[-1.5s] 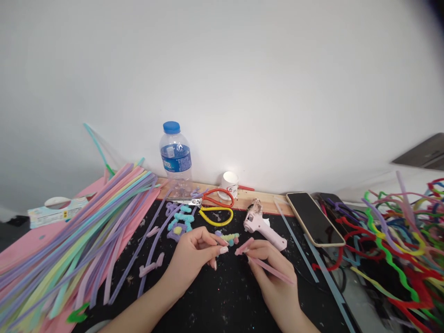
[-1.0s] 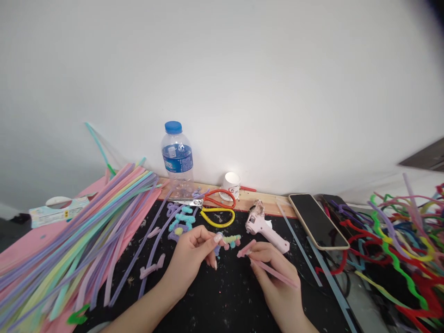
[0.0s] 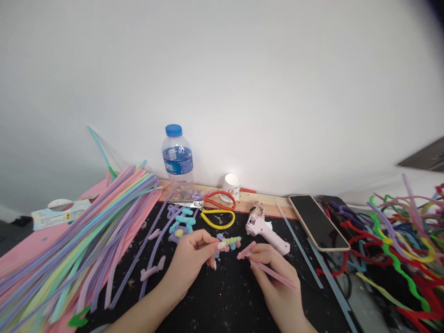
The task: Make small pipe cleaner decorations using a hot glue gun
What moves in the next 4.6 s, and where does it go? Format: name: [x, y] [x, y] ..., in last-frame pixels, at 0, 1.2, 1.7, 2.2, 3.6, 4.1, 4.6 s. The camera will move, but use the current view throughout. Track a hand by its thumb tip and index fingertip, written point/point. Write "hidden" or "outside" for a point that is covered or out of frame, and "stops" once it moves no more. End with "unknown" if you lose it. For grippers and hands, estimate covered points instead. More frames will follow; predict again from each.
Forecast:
pink pipe cleaner: [261, 265] [260, 265] [261, 265] [261, 265] [256, 277] stops
left hand: [226, 242]/[219, 249] [224, 240]/[226, 237] [218, 234]/[224, 233] [218, 236]/[223, 236] [234, 252]/[238, 270] [236, 254]/[236, 267] [235, 254]/[238, 271]
right hand: [252, 260]/[247, 267] [253, 260]/[248, 266] [252, 259]/[247, 266] [252, 259]/[247, 266] [250, 268]/[245, 275] stops

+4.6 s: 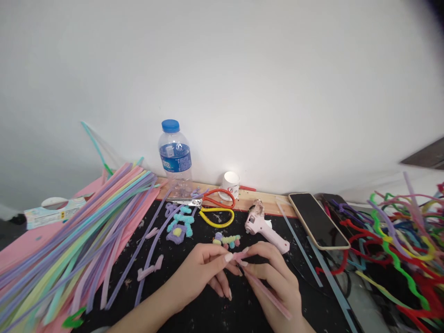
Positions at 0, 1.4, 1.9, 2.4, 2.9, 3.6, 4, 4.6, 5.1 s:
pink pipe cleaner: [255, 279] [235, 263] [227, 241] [233, 254] [229, 246] [225, 242] [229, 248] stops
pale pink hot glue gun: [265, 228] [265, 228] [264, 228] [265, 225] [263, 242] [255, 250] stops
left hand: [235, 254]/[238, 271] [226, 239]/[229, 243] [219, 231]/[221, 237] [224, 236]/[225, 245] [221, 234]/[224, 240] [222, 235]/[225, 243] stops
right hand: [248, 268]/[243, 274] [246, 266]/[230, 254] [262, 237]/[267, 217] [269, 233]/[268, 219] [260, 255]/[261, 253] [254, 261]/[262, 266] [254, 260]/[264, 267] [253, 260]/[258, 264] [255, 260]/[262, 265]

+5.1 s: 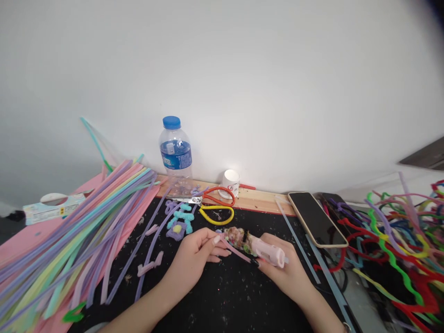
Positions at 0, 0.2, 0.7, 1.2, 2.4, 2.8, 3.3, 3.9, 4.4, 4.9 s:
pink pipe cleaner: [230, 247] [229, 246] [223, 231] [229, 246] [237, 258] [244, 267] [243, 268] [254, 268] [252, 261] [249, 259]
pale pink hot glue gun: [257, 246] [257, 247] [255, 249] [256, 247] [269, 228] stops
left hand: [224, 235]/[224, 243] [223, 233]/[223, 242] [221, 232]/[222, 238] [221, 234]/[223, 243] [227, 239]/[230, 249] [235, 245]/[235, 258] [232, 244]/[233, 258] [230, 253]/[235, 270] [230, 258]/[237, 274] [233, 262]/[239, 281]
right hand: [255, 256]/[261, 261] [253, 257]/[263, 264] [251, 259]/[264, 266] [252, 256]/[264, 263] [250, 254]/[253, 241] [244, 261]/[244, 272] [240, 266]/[239, 272] [249, 261]/[244, 270] [248, 259]/[245, 264] [248, 258]/[247, 265]

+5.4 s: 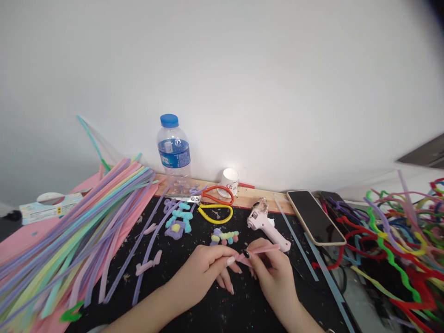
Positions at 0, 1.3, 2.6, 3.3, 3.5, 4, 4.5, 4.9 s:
left hand: [233, 256]/[243, 263] [232, 262]/[237, 273] [234, 265]/[241, 281] [226, 247]/[232, 250] [227, 253]/[225, 253] [227, 245]/[223, 260] [221, 236]/[225, 252] [224, 238]/[225, 256]
right hand: [249, 251]/[249, 261] [244, 250]/[245, 258] [240, 255]/[242, 265] [253, 247]/[252, 257] [254, 247]/[252, 257] [254, 248]/[252, 256] stops

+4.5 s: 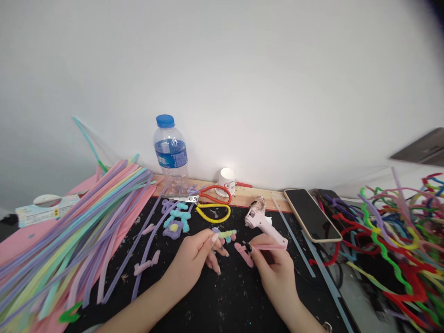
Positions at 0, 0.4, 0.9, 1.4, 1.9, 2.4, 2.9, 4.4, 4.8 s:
pink pipe cleaner: [255, 248] [258, 249] [250, 264] [244, 271] [239, 271] [233, 260] [234, 264] [227, 248] [227, 250]
pale pink hot glue gun: [264, 225] [264, 225] [264, 225] [264, 225] [264, 225] [264, 225] [264, 223] [253, 241] [254, 241]
left hand: [218, 234]/[222, 250] [221, 236]/[222, 254] [229, 241]/[232, 257] [228, 241]/[232, 255] [229, 242]/[231, 252] [227, 238]/[227, 246] [227, 243]/[231, 252] [218, 233]/[219, 241] [219, 234]/[220, 242]
right hand: [252, 244]/[250, 253] [253, 246]/[250, 254] [248, 259]/[240, 258] [244, 263]/[233, 260] [241, 264]/[230, 261] [253, 254]/[248, 232] [262, 229]/[269, 214] [250, 252]/[246, 252] [250, 252]/[248, 253]

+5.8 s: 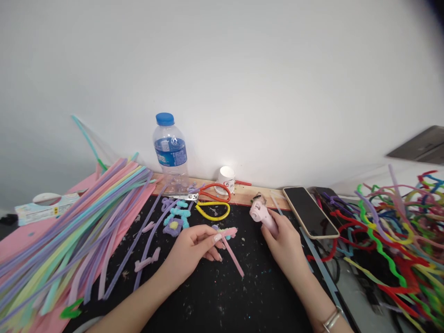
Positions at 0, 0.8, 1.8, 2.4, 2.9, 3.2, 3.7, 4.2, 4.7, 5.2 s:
pink pipe cleaner: [228, 248] [240, 257] [249, 253] [250, 251] [250, 252] [251, 252] [252, 253] [252, 250] [261, 239] [255, 252]
left hand: [223, 234]/[224, 242] [226, 239]/[228, 247] [226, 236]/[234, 243] [227, 236]/[235, 242] [227, 235]/[232, 246] [230, 246]/[231, 249] [231, 253]/[231, 256] [232, 256]/[232, 261] [231, 255]/[228, 256] [226, 239]/[221, 254]
right hand: [265, 225]/[265, 210] [243, 258]/[236, 256] [246, 253]/[242, 257] [246, 252]/[243, 256] [246, 252]/[243, 258] [246, 252]/[243, 259] [246, 252]/[245, 259] [245, 248]/[243, 259] [254, 237]/[253, 247] [249, 251]/[246, 259]

